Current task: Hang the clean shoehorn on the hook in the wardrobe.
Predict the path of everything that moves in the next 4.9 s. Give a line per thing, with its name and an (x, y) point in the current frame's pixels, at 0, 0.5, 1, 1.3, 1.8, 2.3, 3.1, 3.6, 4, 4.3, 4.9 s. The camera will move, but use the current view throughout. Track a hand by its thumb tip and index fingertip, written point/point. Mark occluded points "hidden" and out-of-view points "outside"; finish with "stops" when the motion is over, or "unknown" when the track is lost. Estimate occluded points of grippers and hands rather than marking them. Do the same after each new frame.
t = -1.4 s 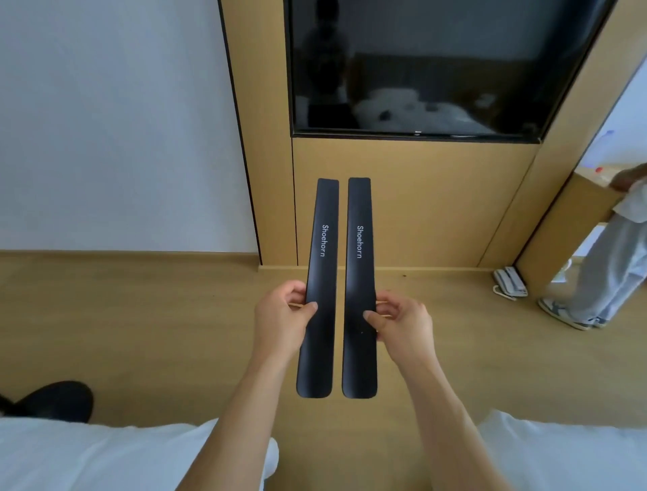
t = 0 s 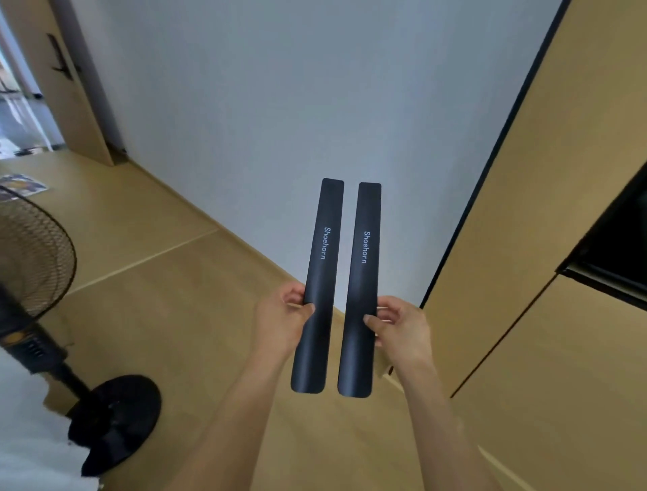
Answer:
black shoehorn: (319, 286) (252, 217) (210, 162) (191, 148) (153, 118) (129, 100) (70, 86) (27, 84) outside outside outside
black shoehorn: (362, 290) (279, 216) (235, 166) (211, 149) (171, 121) (143, 105) (82, 91) (38, 87) outside outside outside
left hand: (311, 308)/(313, 298) (248, 230)/(248, 221) (209, 171)/(205, 159) (191, 156)/(187, 146) (152, 126)/(149, 116) (129, 107)/(126, 98) (72, 92)/(68, 84) (29, 89)/(25, 82) outside outside outside
right hand: (366, 318)/(366, 305) (284, 233)/(282, 222) (241, 177)/(237, 167) (217, 161)/(214, 150) (176, 129)/(174, 123) (148, 113)/(145, 104) (88, 96)/(84, 91) (48, 94)/(41, 87) (4, 80)/outside outside outside

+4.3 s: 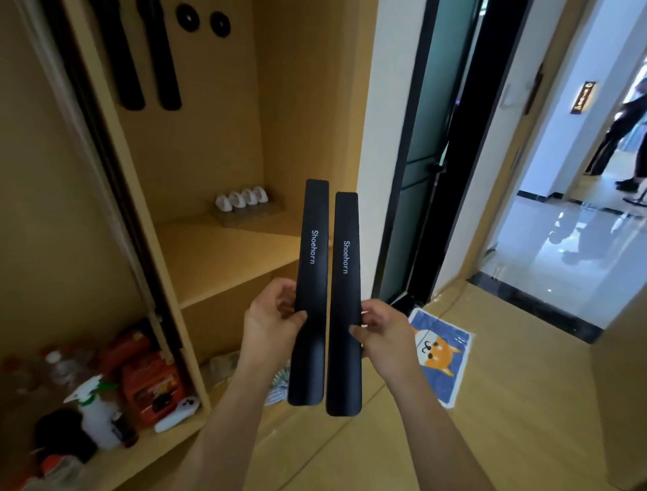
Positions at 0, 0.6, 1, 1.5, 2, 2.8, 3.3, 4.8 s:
black shoehorn: (311, 293) (287, 151) (254, 120) (233, 86) (209, 70) (196, 41) stops
black shoehorn: (345, 304) (307, 153) (272, 120) (247, 84) (235, 79) (234, 75) (231, 71) (226, 50)
left hand: (306, 314)/(306, 291) (284, 170)/(283, 153) (252, 135)/(251, 120) (229, 100)/(230, 90) (204, 84)/(206, 81) (189, 53)/(191, 59) (189, 58)/(186, 57) (202, 49)/(186, 27)
right hand: (352, 330)/(347, 313) (310, 173)/(309, 159) (277, 135)/(275, 127) (252, 98)/(252, 91) (240, 92)/(240, 86) (239, 89)/(240, 81) (237, 83)/(238, 77) (218, 47)/(230, 48)

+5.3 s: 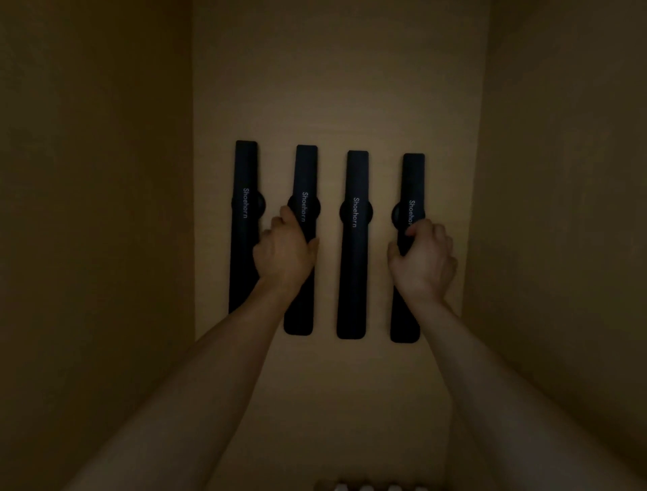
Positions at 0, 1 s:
left hand: (315, 238)/(287, 219) (269, 231)/(241, 209)
right hand: (394, 243)/(408, 234) (357, 253)/(372, 246)

